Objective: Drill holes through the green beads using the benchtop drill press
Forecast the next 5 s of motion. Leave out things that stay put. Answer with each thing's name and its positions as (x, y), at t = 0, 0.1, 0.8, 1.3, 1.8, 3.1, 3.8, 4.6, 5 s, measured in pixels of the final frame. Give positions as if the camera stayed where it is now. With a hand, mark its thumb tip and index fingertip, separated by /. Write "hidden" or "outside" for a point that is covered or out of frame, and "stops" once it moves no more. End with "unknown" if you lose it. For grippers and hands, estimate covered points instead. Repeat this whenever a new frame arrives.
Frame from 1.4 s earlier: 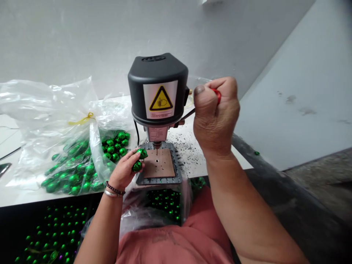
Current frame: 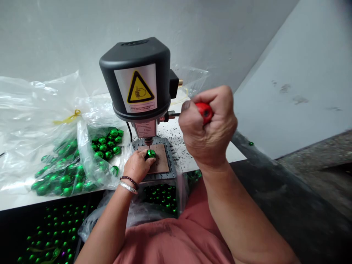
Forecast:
drill press lever with red knob: (195, 113) (193, 125) (187, 138) (189, 103) (191, 101) (196, 109) (197, 110) (185, 135) (184, 140)
right hand: (188, 103)/(191, 111) (188, 121)/(189, 126) (184, 141)/(186, 140) (189, 97)/(188, 104) (189, 82)/(187, 93) (189, 96)/(191, 104) (190, 99)/(190, 107) (184, 139)/(180, 138) (182, 147)/(178, 144)

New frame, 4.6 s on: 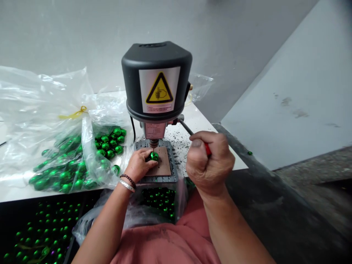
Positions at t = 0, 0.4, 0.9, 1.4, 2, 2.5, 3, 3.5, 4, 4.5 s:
drill press lever with red knob: (197, 139) (194, 143) (206, 101) (206, 105) (209, 107) (211, 109) (215, 110) (215, 111) (203, 138) (196, 143)
shiny green bead: (154, 157) (154, 157) (152, 164) hidden hidden hidden hidden hidden hidden hidden
shiny green bead: hidden hidden hidden hidden (134, 148) (144, 154) (150, 154) (154, 155) stops
shiny green bead: hidden hidden hidden hidden (129, 158) (140, 167) hidden hidden hidden hidden
left hand: (157, 161)/(156, 153) (157, 162)/(157, 156) (156, 171)/(155, 164) (122, 151)/(122, 145) (132, 145)/(134, 141) (149, 154)/(147, 150) (155, 157)/(153, 151) (157, 160)/(155, 152) stops
right hand: (196, 142)/(191, 141) (191, 150)/(187, 147) (209, 75)/(200, 93) (210, 83)/(200, 98) (210, 88)/(205, 101) (209, 91)/(206, 104) (210, 91)/(209, 105) (209, 96)/(209, 110) (196, 138)/(197, 140) (191, 150)/(191, 148)

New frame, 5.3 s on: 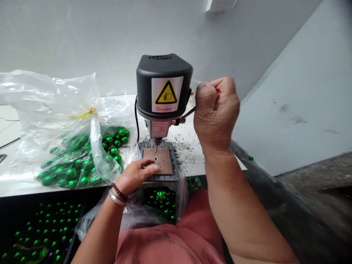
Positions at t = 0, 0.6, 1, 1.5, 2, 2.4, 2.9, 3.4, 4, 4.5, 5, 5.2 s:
drill press lever with red knob: (205, 103) (206, 106) (208, 106) (209, 107) (209, 119) (201, 136) (196, 140) (203, 98) (202, 100) (204, 102) (208, 104) (209, 104)
shiny green bead: hidden (146, 159) (148, 155) (153, 155) (157, 155) (157, 156) (156, 155) (154, 164) hidden hidden hidden hidden
shiny green bead: hidden hidden hidden hidden hidden hidden hidden hidden hidden (131, 145) (151, 155) (153, 155)
left hand: (157, 167)/(155, 166) (148, 160)/(146, 152) (152, 158)/(149, 150) (154, 158)/(155, 151) (160, 160)/(160, 151) (160, 160)/(161, 151) (160, 160)/(160, 152) (160, 168)/(159, 164) (120, 153)/(121, 148) (129, 144)/(131, 140) (154, 159)/(153, 152) (156, 159)/(155, 151)
right hand: (204, 83)/(203, 97) (205, 86)/(204, 99) (206, 87)/(206, 100) (208, 90)/(208, 103) (202, 112)/(204, 118) (197, 137)/(196, 138) (193, 148)/(192, 144) (201, 76)/(201, 92) (206, 79)/(199, 93) (206, 81)/(203, 95) (208, 83)/(205, 96) (210, 84)/(205, 98)

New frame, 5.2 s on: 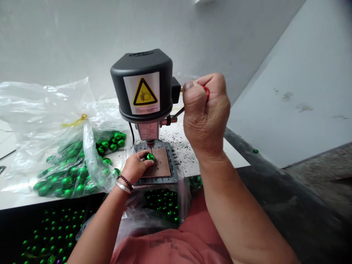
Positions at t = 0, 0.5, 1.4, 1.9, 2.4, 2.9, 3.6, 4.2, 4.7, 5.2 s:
drill press lever with red knob: (195, 101) (196, 120) (184, 145) (191, 104) (192, 105) (195, 109) (192, 97) (192, 97) (194, 97) (192, 131)
shiny green bead: (150, 158) (153, 158) (153, 158) (152, 172) hidden hidden hidden hidden hidden hidden
shiny green bead: hidden hidden hidden hidden (138, 162) (143, 155) (150, 158) (147, 157) (153, 158) (153, 158)
left hand: (152, 162)/(151, 153) (156, 162)/(154, 153) (157, 162)/(155, 154) (156, 177)/(155, 172) (132, 153)/(139, 155) (149, 158)/(144, 151) (154, 160)/(151, 152) (150, 159)/(148, 155) (155, 161)/(152, 154) (155, 162)/(153, 153)
right hand: (191, 79)/(190, 94) (189, 113)/(193, 120) (183, 152)/(183, 148) (191, 80)/(191, 96) (191, 85)/(190, 100) (194, 92)/(191, 103) (189, 67)/(192, 88) (190, 72)/(192, 90) (190, 72)/(193, 90) (187, 128)/(190, 133)

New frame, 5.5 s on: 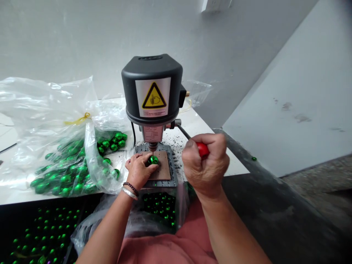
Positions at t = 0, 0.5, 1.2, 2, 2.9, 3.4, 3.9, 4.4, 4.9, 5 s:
drill press lever with red knob: (194, 142) (192, 143) (197, 103) (199, 110) (198, 119) (200, 119) (202, 119) (203, 120) (201, 128) (200, 131)
clear plastic bag of green beads: (63, 141) (63, 141) (63, 141) (70, 136) stops
shiny green bead: hidden hidden hidden hidden (122, 146) (134, 152) (148, 159) (154, 160) stops
left hand: (156, 165)/(154, 156) (157, 164)/(154, 156) (88, 153)/(78, 147) (70, 141)/(73, 141) (125, 150)/(123, 144) (135, 152)/(135, 144) (152, 164)/(148, 155) (156, 165)/(155, 154) stops
right hand: (190, 143)/(191, 144) (190, 145)/(190, 145) (197, 82)/(194, 96) (195, 93)/(194, 102) (195, 110)/(195, 112) (198, 108)/(196, 114) (201, 107)/(196, 114) (199, 109)/(196, 115) (196, 122)/(197, 129) (195, 127)/(196, 133)

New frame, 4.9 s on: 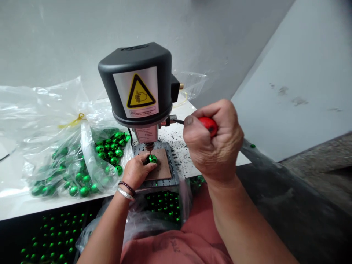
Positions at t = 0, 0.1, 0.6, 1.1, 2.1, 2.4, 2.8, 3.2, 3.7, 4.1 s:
drill press lever with red knob: (197, 125) (196, 128) (191, 142) (192, 131) (196, 112) (196, 113) (198, 114) (199, 122) (191, 141) (187, 144)
shiny green bead: hidden hidden hidden hidden (134, 166) (142, 160) (149, 158) (152, 160) stops
left hand: (155, 163)/(152, 155) (155, 163)/(153, 155) (154, 164)/(152, 156) (155, 165)/(152, 157) (144, 170)/(139, 159) (146, 162)/(144, 156) (153, 162)/(150, 154) (156, 164)/(151, 153) stops
right hand: (191, 119)/(193, 126) (190, 125)/(192, 131) (187, 145)/(187, 145) (193, 128)/(189, 131) (193, 92)/(193, 106) (195, 98)/(193, 110) (195, 102)/(193, 112) (194, 115)/(193, 122) (187, 145)/(186, 145) (186, 155)/(185, 151)

